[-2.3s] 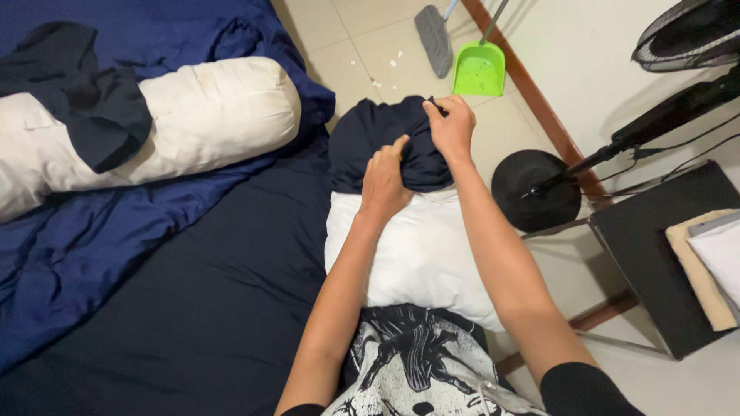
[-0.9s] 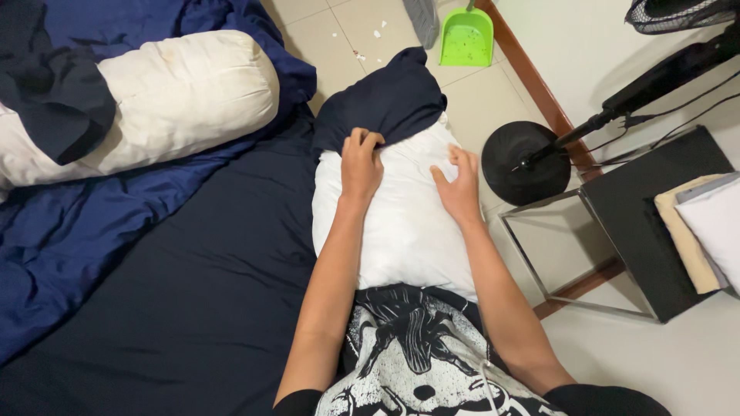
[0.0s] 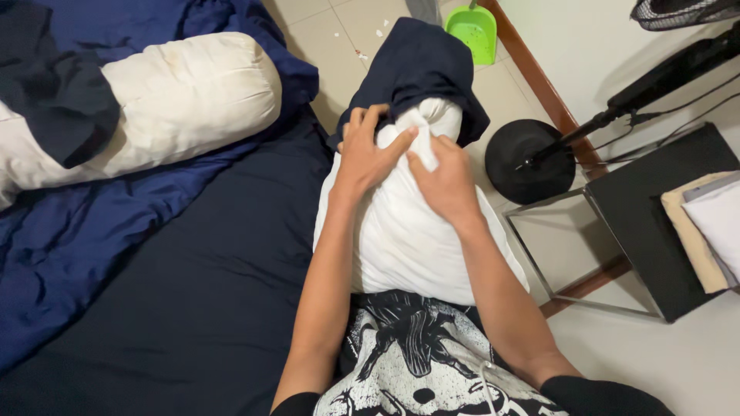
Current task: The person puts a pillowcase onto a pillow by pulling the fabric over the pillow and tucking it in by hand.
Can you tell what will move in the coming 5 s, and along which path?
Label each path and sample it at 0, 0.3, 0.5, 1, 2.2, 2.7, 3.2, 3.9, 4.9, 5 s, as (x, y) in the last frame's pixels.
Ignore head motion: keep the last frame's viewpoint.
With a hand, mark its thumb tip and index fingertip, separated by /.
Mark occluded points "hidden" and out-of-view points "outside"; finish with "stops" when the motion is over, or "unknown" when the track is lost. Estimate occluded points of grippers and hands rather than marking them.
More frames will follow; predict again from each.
navy pillowcase: (414, 74) (411, 102) (405, 100) (402, 93) (423, 121) (410, 113) (402, 107) (400, 101) (396, 98) (393, 95)
left hand: (413, 136)/(389, 111) (396, 151)/(389, 141) (395, 152)/(393, 145) (398, 151)/(406, 129) (386, 144)/(389, 116) (390, 145)/(393, 138) (395, 149)/(399, 125) (413, 125)/(412, 123) (413, 138)/(412, 117) (420, 140)/(414, 112)
right hand: (412, 152)/(417, 129) (404, 169)/(421, 143) (438, 134)/(441, 133) (439, 133)/(441, 116) (451, 194)/(458, 192) (454, 159)/(455, 148) (446, 144)/(448, 115) (438, 143)/(447, 139) (444, 137)/(442, 124) (448, 132)/(444, 123)

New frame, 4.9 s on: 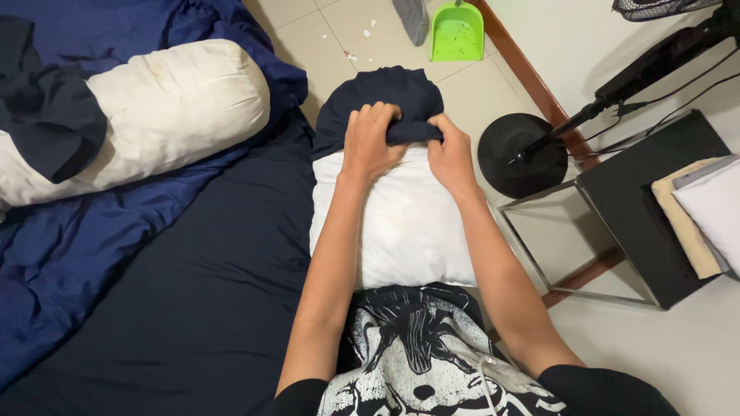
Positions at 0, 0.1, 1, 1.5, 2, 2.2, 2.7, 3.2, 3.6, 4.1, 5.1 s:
white rectangular pillow: (402, 215) (401, 215) (407, 229) (406, 223) (404, 228) (405, 230) (404, 226) (403, 224) (401, 227) stops
navy pillowcase: (382, 99) (379, 97) (397, 113) (384, 112) (386, 116) (385, 118) (385, 119) (374, 114) (380, 122) (374, 123) (385, 120)
left hand: (401, 139)/(398, 118) (407, 141)/(399, 114) (391, 116)/(391, 93) (387, 120)/(389, 104) (385, 122)/(384, 120) (389, 119)/(384, 113) (382, 122)/(380, 116) (379, 128)/(382, 117) (388, 129)/(379, 116) (374, 129)/(369, 114) (352, 176)/(360, 159)
right hand: (431, 137)/(428, 124) (435, 131)/(431, 123) (400, 172)/(413, 158) (415, 156)/(418, 140) (396, 168)/(410, 154) (396, 171)/(410, 148) (408, 158)/(411, 146) (408, 157)/(411, 129) (410, 162)/(412, 150) (403, 168)/(403, 145) (431, 171)/(430, 154)

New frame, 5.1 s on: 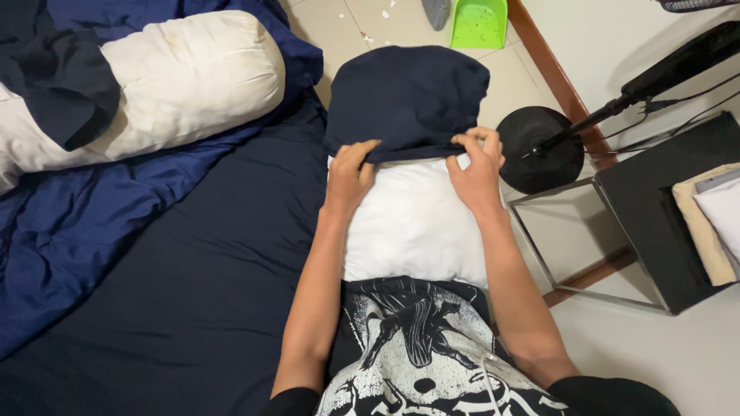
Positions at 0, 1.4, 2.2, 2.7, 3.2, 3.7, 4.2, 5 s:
white rectangular pillow: (410, 217) (396, 225) (391, 224) (395, 217) (394, 227) (392, 230) (395, 224) (400, 236)
navy pillowcase: (405, 102) (386, 98) (393, 101) (374, 98) (403, 106) (393, 111) (398, 100) (398, 109)
left hand: (367, 159)/(376, 142) (369, 149)/(370, 131) (344, 133)/(340, 119) (346, 129)/(347, 113) (342, 124)/(337, 102) (336, 135)/(336, 135) (354, 130)/(340, 104) (354, 140)/(351, 123)
right hand: (449, 158)/(449, 140) (418, 167)/(442, 128) (389, 158)/(385, 144) (383, 153)/(374, 111) (370, 170)/(380, 161) (365, 196)/(371, 145) (400, 148)/(385, 126) (371, 189)/(378, 172)

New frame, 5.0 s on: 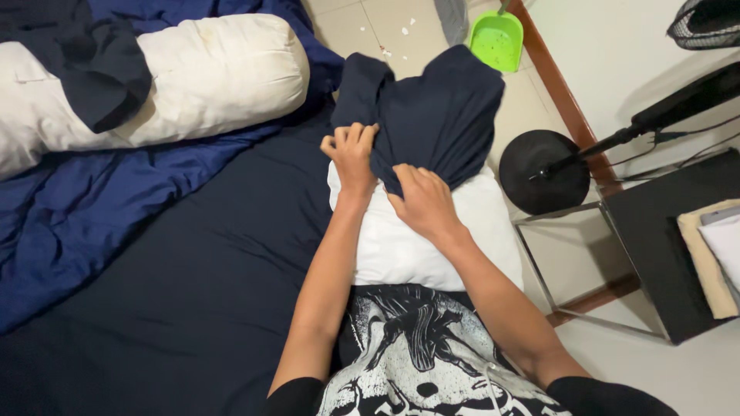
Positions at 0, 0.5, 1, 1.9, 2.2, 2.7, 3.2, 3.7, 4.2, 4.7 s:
white rectangular pillow: (414, 240) (415, 230) (415, 238) (413, 230) (411, 232) (419, 227) (415, 226) (420, 218) (420, 229) (422, 228)
navy pillowcase: (423, 118) (421, 111) (423, 115) (417, 107) (409, 111) (395, 116) (409, 112) (422, 94) (415, 117) (413, 119)
left hand: (377, 144)/(376, 127) (376, 139)/(374, 135) (369, 134)/(373, 117) (367, 145)/(369, 129) (359, 171)/(372, 147) (354, 195)/(359, 175) (350, 174)/(344, 164) (331, 151)/(330, 145) (370, 176)/(376, 160) (397, 178)/(401, 167)
right hand: (390, 193)/(399, 176) (433, 168)/(427, 145) (408, 194)/(417, 157) (427, 184)/(425, 156) (445, 171)/(435, 151) (469, 148)/(469, 134) (454, 157)/(457, 153) (494, 154)/(494, 143) (476, 177)/(472, 161) (465, 179)/(467, 170)

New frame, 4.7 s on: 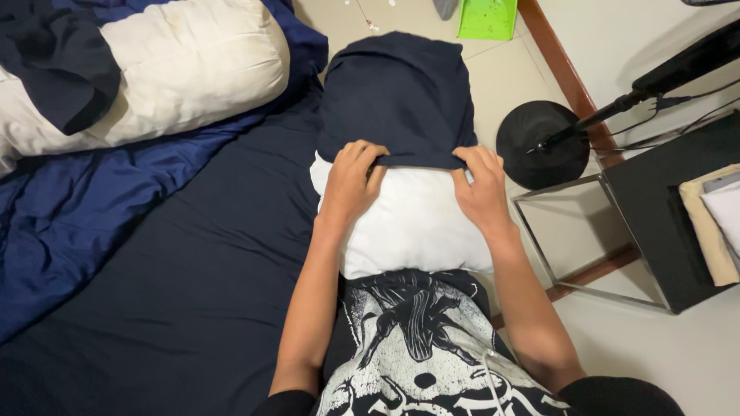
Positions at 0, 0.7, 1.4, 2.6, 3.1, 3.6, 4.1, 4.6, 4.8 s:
white rectangular pillow: (412, 217) (410, 225) (415, 210) (427, 213) (429, 219) (429, 220) (427, 218) (418, 212) (411, 216)
left hand: (383, 166)/(386, 154) (389, 179)/(384, 158) (349, 183)/(352, 162) (442, 153)/(437, 141) (477, 151)/(475, 148) (451, 181)/(461, 177) (442, 179)/(457, 173) (364, 157)/(367, 145) (358, 161)/(357, 154)
right hand: (455, 163)/(456, 154) (433, 174)/(438, 171) (471, 169)/(481, 168) (474, 171)/(491, 146) (455, 185)/(458, 164) (462, 177)/(464, 161) (484, 177)/(486, 170) (471, 190)/(472, 174) (457, 183)/(460, 170)

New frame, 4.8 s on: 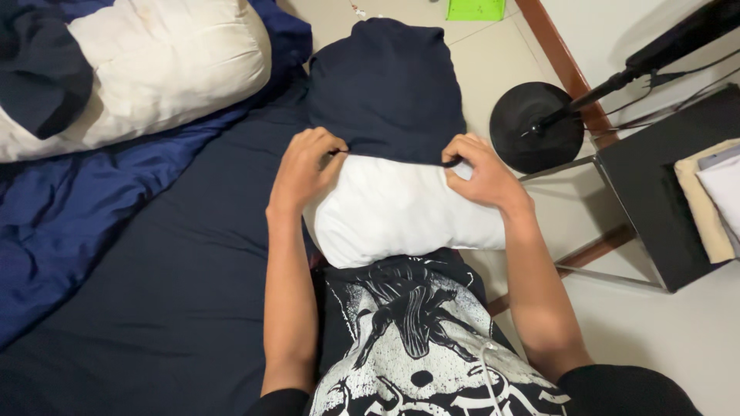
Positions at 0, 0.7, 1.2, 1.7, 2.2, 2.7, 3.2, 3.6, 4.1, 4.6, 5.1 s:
white rectangular pillow: (400, 208) (381, 225) (421, 207) (428, 204) (397, 219) (397, 223) (394, 240) (409, 249) (400, 252) (403, 243) (394, 242)
navy pillowcase: (386, 92) (376, 100) (378, 95) (365, 113) (363, 115) (365, 115) (380, 120) (373, 120) (381, 110) (379, 103) (372, 99)
left hand: (343, 153)/(341, 147) (334, 162)/(329, 148) (326, 156)/(321, 156) (339, 203)/(333, 193) (341, 206)/(339, 202) (373, 195)/(368, 175) (350, 202)/(370, 166) (379, 227)/(387, 207) (356, 100)/(333, 113) (370, 138)/(359, 154) (371, 173)/(358, 182)
right hand: (447, 173)/(449, 159) (380, 176)/(389, 173) (341, 223)/(336, 198) (343, 203)/(346, 177) (435, 162)/(433, 133) (428, 177)/(428, 173) (411, 224)/(420, 221) (402, 114)/(415, 100) (399, 176)/(412, 181) (413, 162)/(425, 160) (413, 88)/(423, 98)

